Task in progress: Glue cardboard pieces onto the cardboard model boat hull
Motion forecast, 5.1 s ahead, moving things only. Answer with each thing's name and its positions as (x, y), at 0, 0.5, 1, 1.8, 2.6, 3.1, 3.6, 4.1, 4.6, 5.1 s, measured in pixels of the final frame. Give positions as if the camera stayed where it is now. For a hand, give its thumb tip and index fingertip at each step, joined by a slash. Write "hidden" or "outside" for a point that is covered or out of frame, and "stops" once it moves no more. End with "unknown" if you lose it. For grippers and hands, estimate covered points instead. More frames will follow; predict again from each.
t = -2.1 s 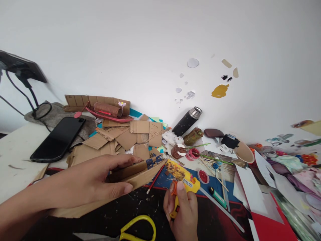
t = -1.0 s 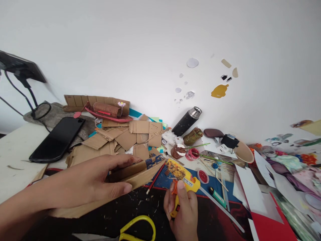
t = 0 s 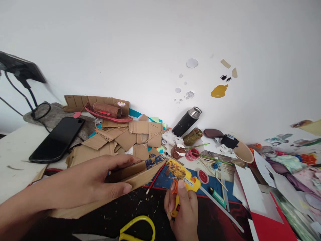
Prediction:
cardboard model boat hull: (117, 183) (117, 183) (117, 181) (117, 181) (117, 181) (117, 181) (117, 180) (117, 179) (117, 179) (109, 168)
yellow hot glue gun: (183, 178) (183, 177) (182, 178) (182, 178) (181, 178) (181, 178) (181, 178) (179, 177) (178, 177) (170, 173)
left hand: (129, 185)/(137, 160) (130, 184)/(138, 161) (129, 184)/(137, 159) (130, 184)/(137, 160) (129, 183)/(137, 160) (128, 183)/(136, 159) (130, 182)/(137, 159) (130, 182)/(137, 159) (129, 179)/(134, 157) (122, 168)/(129, 140)
right hand: (180, 180)/(172, 207) (181, 179)/(172, 206) (179, 179)/(169, 206) (178, 180)/(171, 207) (177, 180)/(170, 208) (177, 180)/(169, 207) (176, 180)/(169, 208) (174, 180)/(166, 210) (174, 181)/(165, 210) (167, 175)/(162, 206)

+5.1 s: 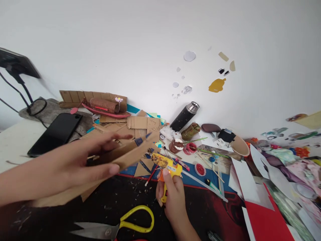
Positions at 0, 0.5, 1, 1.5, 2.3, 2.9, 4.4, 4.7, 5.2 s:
cardboard model boat hull: (108, 161) (95, 163) (105, 172) (109, 174) (123, 181) (130, 191) (127, 199) (127, 201) (125, 204)
yellow hot glue gun: (168, 166) (138, 185) (116, 195) (111, 197) (143, 207) stops
left hand: (120, 161)/(127, 135) (119, 147)/(124, 123) (127, 164)/(137, 136) (131, 164)/(141, 139) (142, 170)/(142, 142) (141, 166)/(142, 151) (142, 162)/(139, 154) (143, 164)/(140, 157) (142, 165)/(140, 156)
right hand: (165, 168)/(161, 197) (141, 184)/(136, 207) (112, 191)/(117, 208) (99, 211)/(123, 193) (151, 160)/(151, 158) (149, 160)/(150, 159) (143, 164)/(147, 158) (144, 165)/(146, 160) (147, 165)/(146, 166)

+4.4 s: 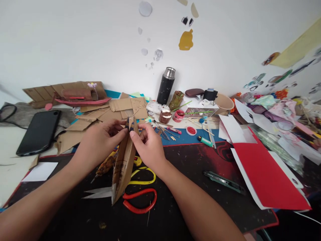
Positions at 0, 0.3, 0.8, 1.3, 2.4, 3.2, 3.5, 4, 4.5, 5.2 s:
cardboard model boat hull: (124, 162) (123, 163) (121, 165) (122, 165) (120, 170) (121, 171) (121, 171) (121, 175) (119, 176) (112, 183)
left hand: (128, 129)/(126, 127) (129, 131)/(127, 128) (128, 131)/(126, 128) (128, 131)/(128, 130) (129, 133)/(131, 131) (129, 133)/(133, 132) stops
right hand: (130, 132)/(134, 128) (131, 131)/(134, 130) (133, 130)/(134, 134) (133, 132)/(134, 135) (133, 132)/(133, 135) (133, 132)/(132, 136) (133, 133)/(132, 137) (134, 132)/(132, 138) (134, 133)/(133, 138) (134, 135)/(131, 141)

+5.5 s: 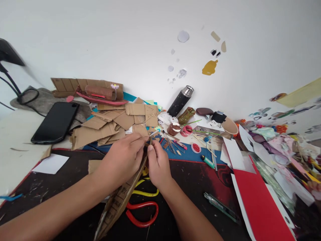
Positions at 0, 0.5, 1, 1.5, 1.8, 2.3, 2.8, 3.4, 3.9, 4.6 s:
cardboard model boat hull: (123, 191) (123, 191) (125, 188) (125, 188) (124, 187) (124, 184) (123, 183) (123, 185) (123, 185) (127, 189)
left hand: (141, 143)/(150, 142) (142, 143)/(150, 142) (144, 144)/(150, 146) (144, 144)/(148, 144) (143, 144)/(148, 143) (143, 143)/(148, 144) (143, 142)/(148, 144) (144, 143)/(148, 143) (144, 143)/(148, 143) (148, 143)/(150, 140)

